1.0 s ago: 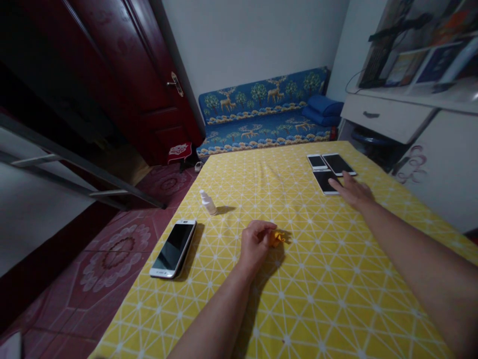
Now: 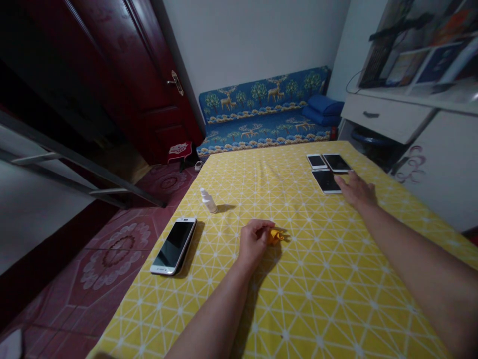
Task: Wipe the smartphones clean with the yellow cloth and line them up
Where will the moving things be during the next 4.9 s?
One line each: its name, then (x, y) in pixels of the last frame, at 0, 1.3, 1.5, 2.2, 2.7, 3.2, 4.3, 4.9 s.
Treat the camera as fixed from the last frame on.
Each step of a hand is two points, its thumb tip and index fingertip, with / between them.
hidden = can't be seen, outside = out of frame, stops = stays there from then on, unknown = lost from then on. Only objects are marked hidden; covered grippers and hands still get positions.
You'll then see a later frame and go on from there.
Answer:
yellow cloth: (276, 236) (277, 235) (276, 236) (264, 233) (265, 232) (264, 232) (291, 215) (288, 217)
white smartphone: (175, 245) (175, 245) (175, 245) (177, 242) (178, 240) (199, 243) (272, 237) (272, 239)
left hand: (266, 230)/(275, 226) (268, 229)/(276, 225) (268, 227)/(275, 223) (196, 229)/(189, 216) (188, 241)/(173, 224) (208, 249)/(195, 225) (286, 239)/(271, 222) (258, 227)/(262, 225)
right hand: (336, 176)/(347, 172) (314, 195)/(330, 185) (298, 208)/(306, 197) (264, 241)/(259, 224) (266, 240)/(259, 225) (266, 239)/(260, 225) (288, 212)/(288, 214) (294, 210)/(293, 222)

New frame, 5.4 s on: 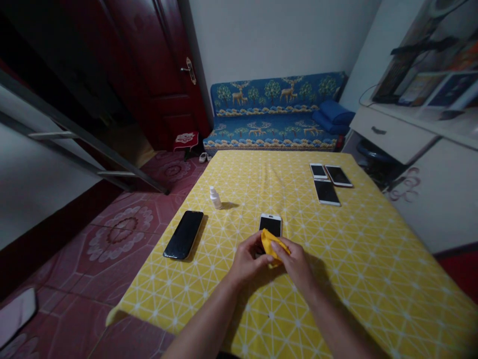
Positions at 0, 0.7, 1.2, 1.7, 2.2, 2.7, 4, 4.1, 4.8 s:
yellow cloth: (272, 244) (261, 242) (244, 222) (260, 225) (265, 222) (273, 221) (258, 244) (257, 248) (257, 260)
left hand: (273, 254)/(269, 235) (254, 246)/(257, 241) (243, 229)/(246, 219) (255, 237)/(266, 225) (263, 233)/(271, 231) (275, 233)/(277, 236) (250, 261)/(264, 245) (250, 266)/(263, 249) (252, 284)/(263, 260)
right hand: (271, 243)/(267, 245) (271, 261)/(282, 230) (276, 258)/(284, 228) (269, 264)/(278, 235) (269, 263)/(277, 235) (272, 263)/(278, 234) (266, 263)/(279, 235) (266, 263)/(279, 234) (270, 265)/(275, 235)

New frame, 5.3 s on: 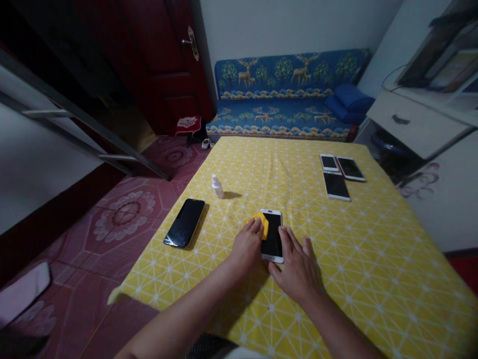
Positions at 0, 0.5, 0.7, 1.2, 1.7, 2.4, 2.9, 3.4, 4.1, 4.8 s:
yellow cloth: (261, 223) (266, 213) (265, 227) (263, 249) (267, 234) (273, 213) (271, 235) (267, 248) (274, 221) (275, 230)
left hand: (260, 244)/(264, 225) (262, 232)/(270, 218) (261, 247)/(271, 230) (257, 274)/(268, 253) (266, 253)/(275, 238) (272, 228)/(277, 222) (265, 251)/(278, 241) (264, 268)/(275, 257) (275, 241)/(282, 231) (273, 247)/(282, 244)

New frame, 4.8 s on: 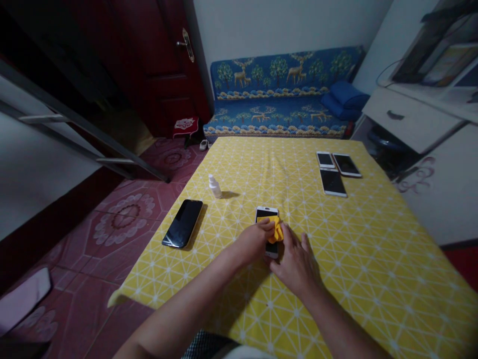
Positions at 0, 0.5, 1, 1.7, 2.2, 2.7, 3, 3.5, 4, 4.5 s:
yellow cloth: (273, 228) (271, 239) (259, 247) (251, 249) (254, 241) (256, 216) (258, 209) (253, 237) (252, 254) (251, 256)
left hand: (271, 245)/(280, 241) (267, 252)/(276, 255) (244, 253)/(262, 257) (234, 258)/(254, 257) (244, 250)/(255, 235) (250, 223)/(259, 214) (252, 215)/(262, 208) (244, 251)/(260, 235) (245, 270)/(258, 250) (248, 276)/(258, 252)

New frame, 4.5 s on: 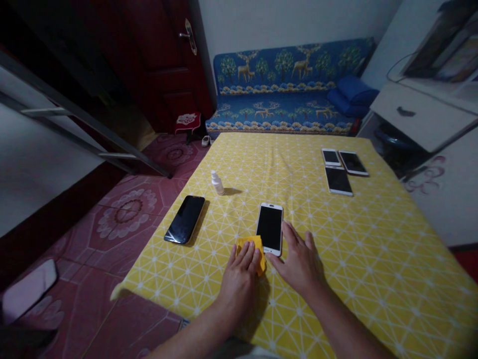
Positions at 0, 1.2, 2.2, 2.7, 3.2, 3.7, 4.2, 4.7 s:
yellow cloth: (254, 253) (258, 210) (260, 213) (259, 217) (261, 225) (263, 207) (262, 214) (262, 222)
white smartphone: (270, 228) (288, 218) stops
left hand: (251, 273)/(261, 250) (252, 227)/(266, 210) (258, 226)/(269, 212) (258, 233)/(267, 218) (259, 241)/(266, 224) (263, 218)/(270, 208) (258, 223)/(270, 215) (255, 235)/(268, 221)
right hand: (272, 250)/(283, 222) (290, 242)/(287, 223) (296, 226)/(300, 200) (293, 226)/(299, 201) stops

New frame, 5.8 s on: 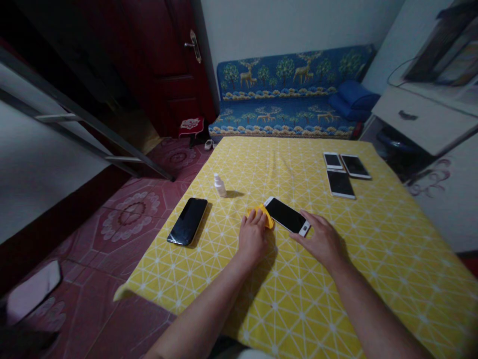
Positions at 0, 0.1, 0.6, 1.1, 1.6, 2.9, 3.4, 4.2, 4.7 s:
yellow cloth: (264, 216) (263, 214) (266, 203) (268, 200) (269, 212) (269, 236) (270, 235) (284, 234) (267, 231)
white smartphone: (287, 216) (286, 216) (281, 214) (281, 214) (281, 214) (281, 213) (281, 214) (279, 213) (274, 214)
left hand: (262, 232)/(268, 215) (262, 228)/(268, 213) (264, 211)/(271, 201) (265, 208)/(274, 200) (264, 221)/(275, 211) (265, 258)/(272, 234) (269, 260)/(278, 233) (285, 248)/(294, 233) (266, 250)/(273, 230)
right hand: (293, 230)/(299, 209) (292, 233)/(297, 211) (288, 234)/(291, 220) (285, 231)/(292, 213) (285, 230)/(290, 212) (285, 230)/(290, 213) (291, 234)/(289, 212) (302, 235)/(291, 211) (303, 235)/(290, 214)

